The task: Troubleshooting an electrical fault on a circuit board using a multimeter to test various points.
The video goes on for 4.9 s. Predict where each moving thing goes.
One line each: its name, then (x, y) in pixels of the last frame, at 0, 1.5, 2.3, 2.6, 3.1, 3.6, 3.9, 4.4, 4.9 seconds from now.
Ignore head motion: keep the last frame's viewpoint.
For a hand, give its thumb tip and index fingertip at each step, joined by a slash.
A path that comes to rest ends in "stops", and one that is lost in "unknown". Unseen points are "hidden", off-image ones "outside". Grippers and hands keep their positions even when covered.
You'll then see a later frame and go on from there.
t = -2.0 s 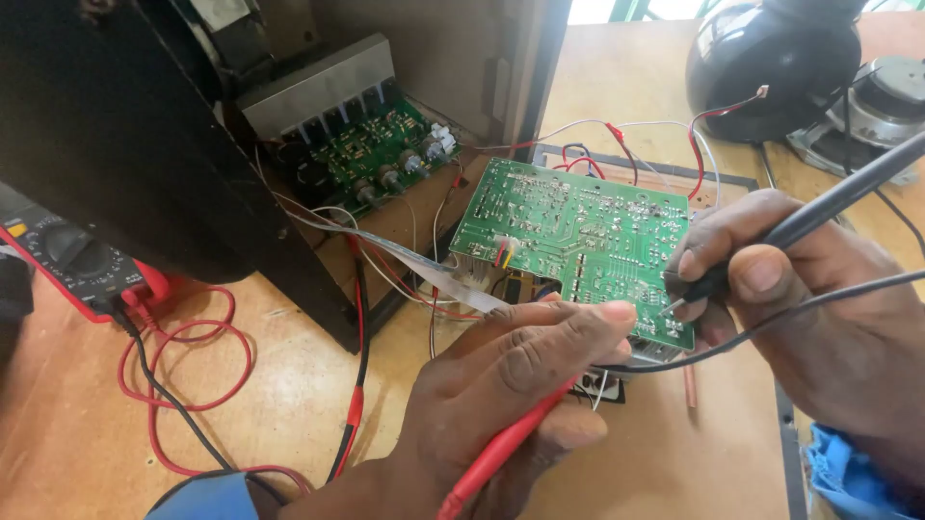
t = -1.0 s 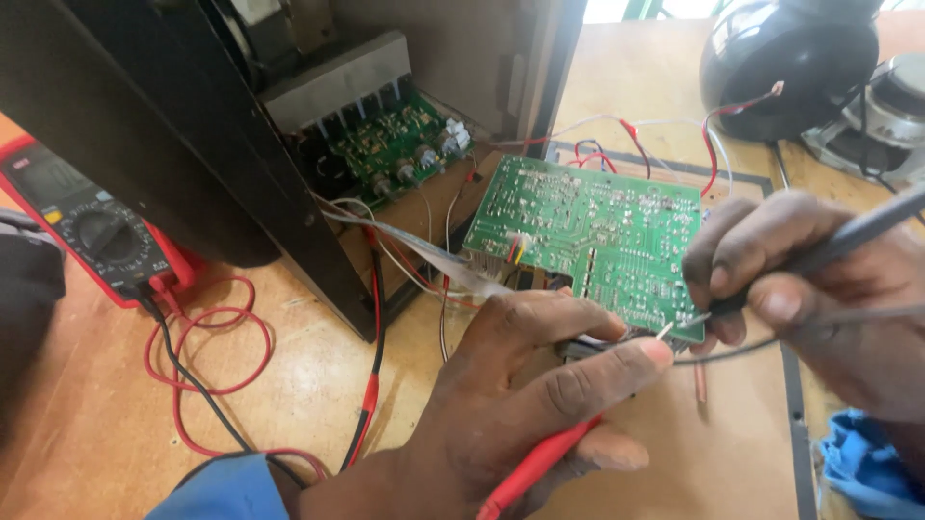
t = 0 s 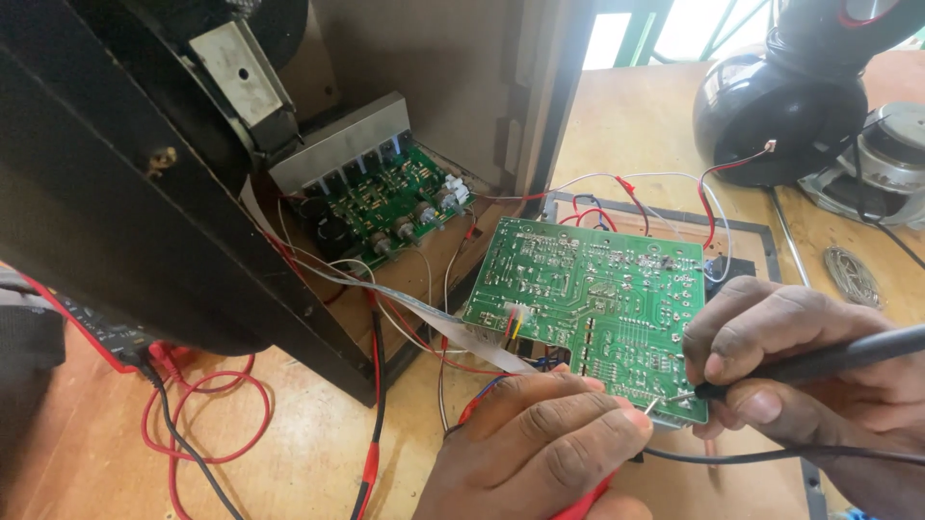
green circuit board: (593, 303) (593, 303) (593, 303) (593, 303) (592, 299) (590, 290) (626, 273) (630, 279) (636, 280)
red multimeter probe: (585, 501) (575, 494) (573, 494) (571, 491) (535, 462) (565, 510) outside (597, 513) (600, 511)
black multimeter probe: (817, 363) (803, 370) (797, 375) (799, 371) (834, 382) (830, 360) (832, 283) (830, 282) (830, 273)
left hand: (644, 506)/(642, 424) (634, 492)/(636, 426) (640, 487)/(632, 422) (639, 487)/(634, 420) (589, 484)/(618, 391) outside/(642, 427) outside/(664, 421) (683, 482)/(670, 388) (692, 470)/(683, 380)
right hand: (749, 398)/(714, 378) (752, 394)/(724, 375) (753, 407)/(718, 381) (756, 399)/(722, 372) (747, 437)/(728, 374) (706, 374)/(763, 344) (754, 335)/(829, 314) (770, 338)/(836, 317) (783, 333)/(844, 305)

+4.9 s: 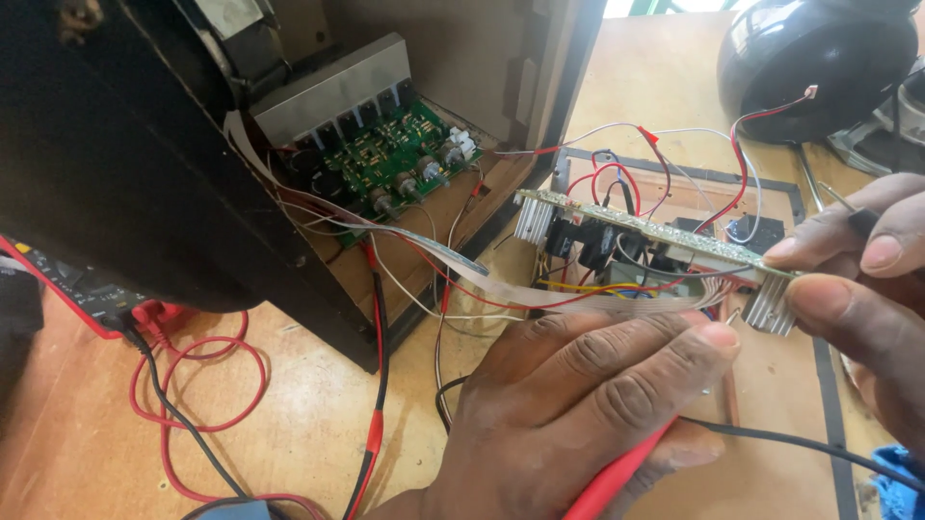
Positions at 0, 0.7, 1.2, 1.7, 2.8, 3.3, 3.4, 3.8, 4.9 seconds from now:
green circuit board: (650, 238) (690, 260) (702, 241) (727, 228) (714, 230) (704, 204) (761, 183) (726, 209) (700, 220)
red multimeter probe: (619, 474) hidden hidden (847, 421) hidden hidden hidden hidden hidden
black multimeter probe: (867, 225) outside outside outside outside outside outside outside outside
left hand: (722, 430)/(716, 333) (764, 443)/(804, 393) (793, 410)/(812, 424) (806, 321)/(770, 249) (836, 337)/(788, 368) (831, 350)/(768, 388) (809, 352)/(760, 391) (776, 339)/(751, 397) (671, 327)/(634, 420)
right hand: (809, 292)/(881, 260) (922, 300)/outside outside outside (874, 384)/outside (829, 418)/(838, 372) unknown

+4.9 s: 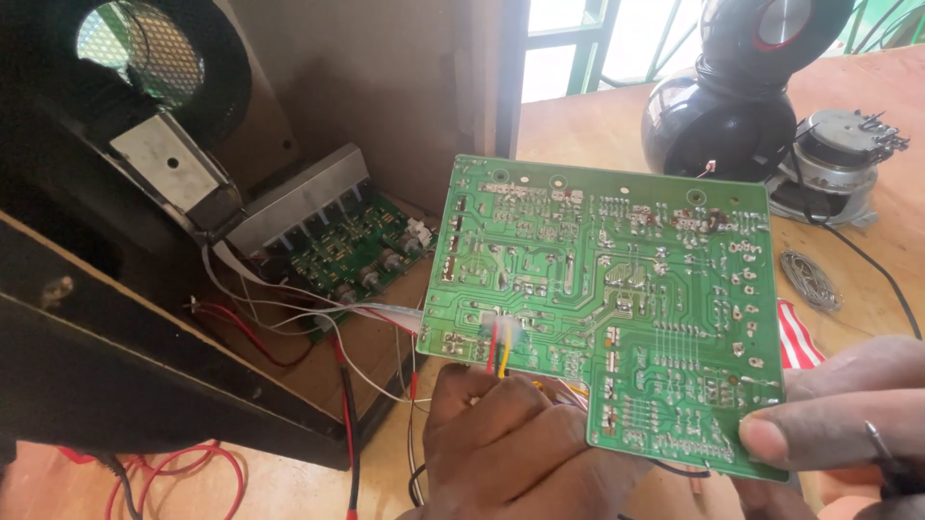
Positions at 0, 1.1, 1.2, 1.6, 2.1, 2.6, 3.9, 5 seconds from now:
green circuit board: (604, 293) (590, 301) (590, 299) (589, 301) (596, 303) (578, 303) (548, 341) (529, 347)
red multimeter probe: hidden hidden hidden hidden hidden (596, 518) (503, 483) (503, 507)
black multimeter probe: (896, 477) (890, 458) (890, 456) (887, 467) (887, 488) (860, 466) (762, 415) (732, 427)
left hand: (581, 397)/(564, 486) (501, 398)/(536, 441) (520, 422)/(547, 470) (514, 407)/(547, 456) (541, 424)/(569, 469) (657, 447)/(639, 432) (560, 482)/(566, 430) (565, 464)/(556, 457)
right hand: (739, 469)/(756, 409) (705, 433)/(793, 504) (706, 432)/(791, 510) (712, 442)/outside (728, 480)/(758, 459) (694, 440)/(808, 473) (697, 441)/(680, 382) (712, 448)/(690, 413)

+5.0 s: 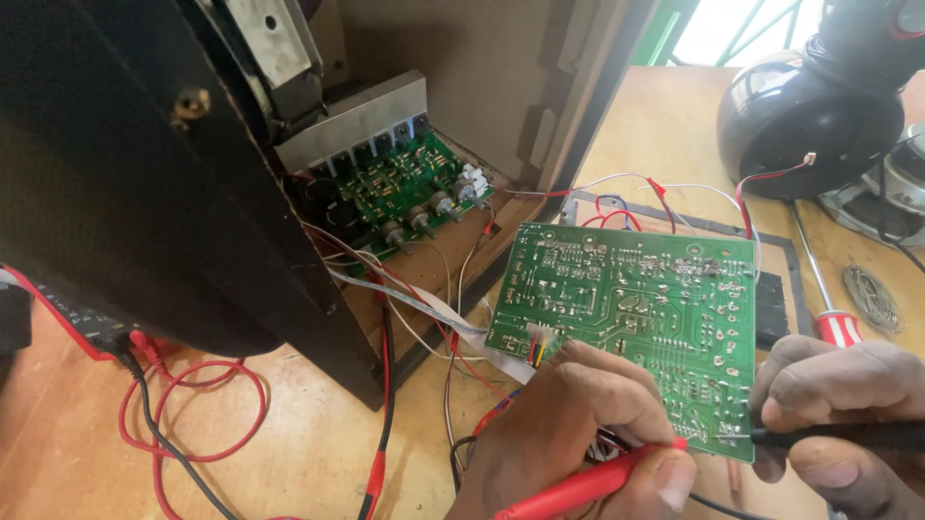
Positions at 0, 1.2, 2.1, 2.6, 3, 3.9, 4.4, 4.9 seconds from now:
green circuit board: (630, 318) (630, 318) (630, 318) (630, 318) (630, 318) (630, 318) (620, 311) (657, 304)
red multimeter probe: (593, 484) (612, 489) (624, 489) (607, 485) (610, 487) (622, 483) (621, 484) (555, 476)
black multimeter probe: (838, 436) (831, 434) (833, 433) (832, 420) (831, 426) (837, 424) (852, 361) outside
left hand: (681, 449)/(659, 439) (670, 445)/(670, 456) (679, 445)/(676, 464) (676, 441)/(660, 454) (678, 446)/(664, 453) (684, 441)/(672, 458) (681, 449)/(667, 461) (686, 421)/(681, 399)
right hand: (814, 455)/(779, 413) (779, 456)/(767, 412) (778, 448)/(775, 416) (799, 437)/(771, 395) (784, 443)/(758, 406) (881, 432)/(822, 405) (740, 374)/(764, 330) (759, 353)/(797, 326)

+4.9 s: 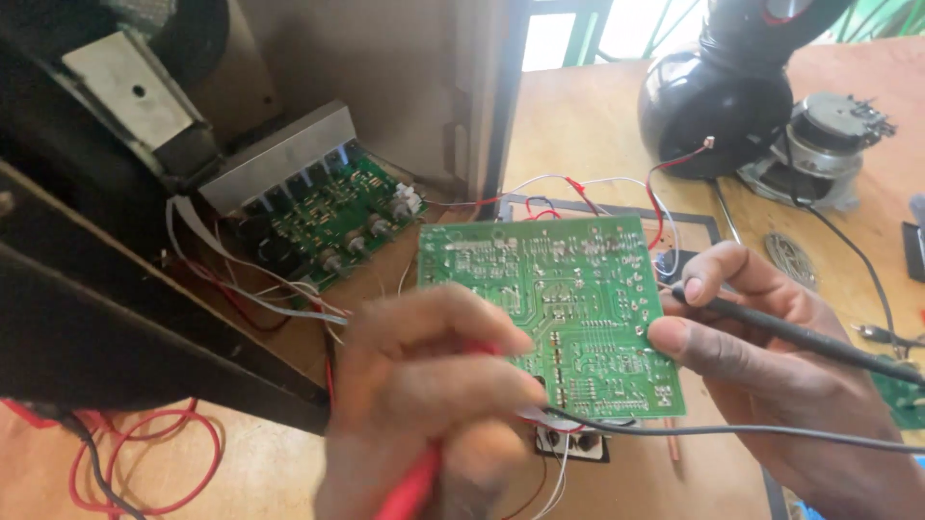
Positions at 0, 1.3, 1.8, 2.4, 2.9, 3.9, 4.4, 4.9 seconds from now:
green circuit board: (546, 303) (611, 270) (622, 275) (602, 308) (615, 270) (615, 237) (619, 239) (623, 229)
red multimeter probe: (416, 480) (397, 387) (396, 381) (387, 383) (386, 387) (402, 393) (405, 396) (394, 403)
black multimeter probe: (802, 338) (851, 322) (886, 344) (886, 405) (884, 358) (880, 352) stops
left hand: (516, 415)/(541, 392) (499, 304)/(465, 263) (482, 294)/(466, 271) (474, 304)/(481, 281) (462, 310)/(438, 252) (490, 332)/(440, 248) (492, 338)/(447, 250) (466, 340)/(450, 236)
right hand: (668, 332)/(697, 303) (726, 290)/(747, 293) (757, 290)/(762, 311) (717, 408)/(773, 380) (734, 356)/(772, 328) (744, 332)/(777, 319) (751, 322)/(774, 319) (755, 316)/(787, 310)

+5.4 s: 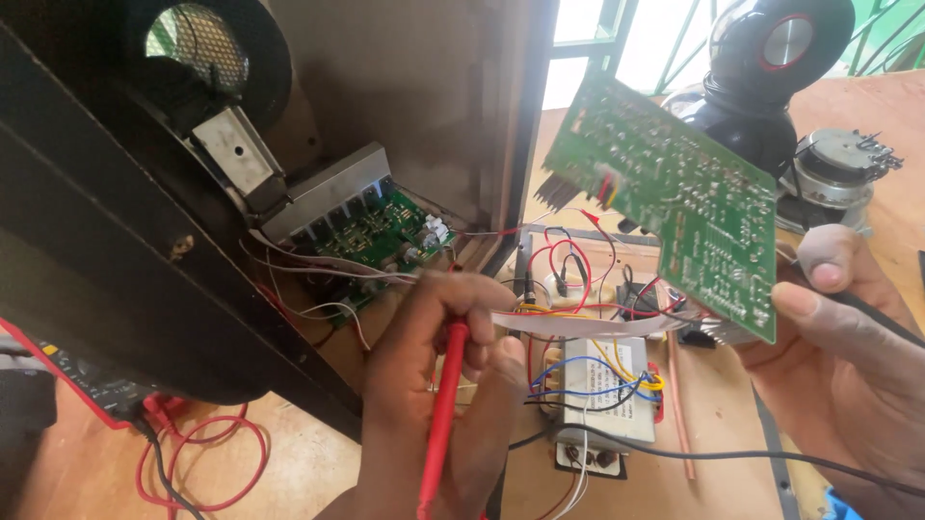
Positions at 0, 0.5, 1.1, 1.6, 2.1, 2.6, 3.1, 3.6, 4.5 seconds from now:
green circuit board: (672, 195) (693, 177) (685, 191) (658, 218) (619, 249) (600, 270) (614, 266) (613, 258) (641, 235)
red multimeter probe: (444, 404) (487, 418) (499, 457) (512, 466) (527, 476) (545, 488) (551, 487) (547, 484) (535, 483)
black multimeter probe: (872, 315) (882, 310) (873, 315) (885, 348) (857, 366) (834, 347) (854, 343) (845, 350) (877, 344)
white connector with yellow wires: hidden hidden hidden (500, 388) (662, 401) (651, 422) (654, 441) (647, 440) (620, 411)
left hand: (505, 349)/(514, 315) (527, 355)/(527, 284) (517, 356)/(522, 343) (548, 403)/(593, 404) (600, 438)/(668, 404) (641, 446)/(607, 446) (650, 449)/(626, 424) (646, 444)/(638, 367) (619, 420)/(612, 377)
right hand: (788, 297)/(822, 287) (807, 287)/(842, 286) (792, 299)/(830, 295) (767, 328)/(821, 320) (736, 352)/(786, 334) (718, 323)/(753, 321) (731, 314)/(761, 310) (734, 327)/(764, 320) (744, 297)/(776, 291)

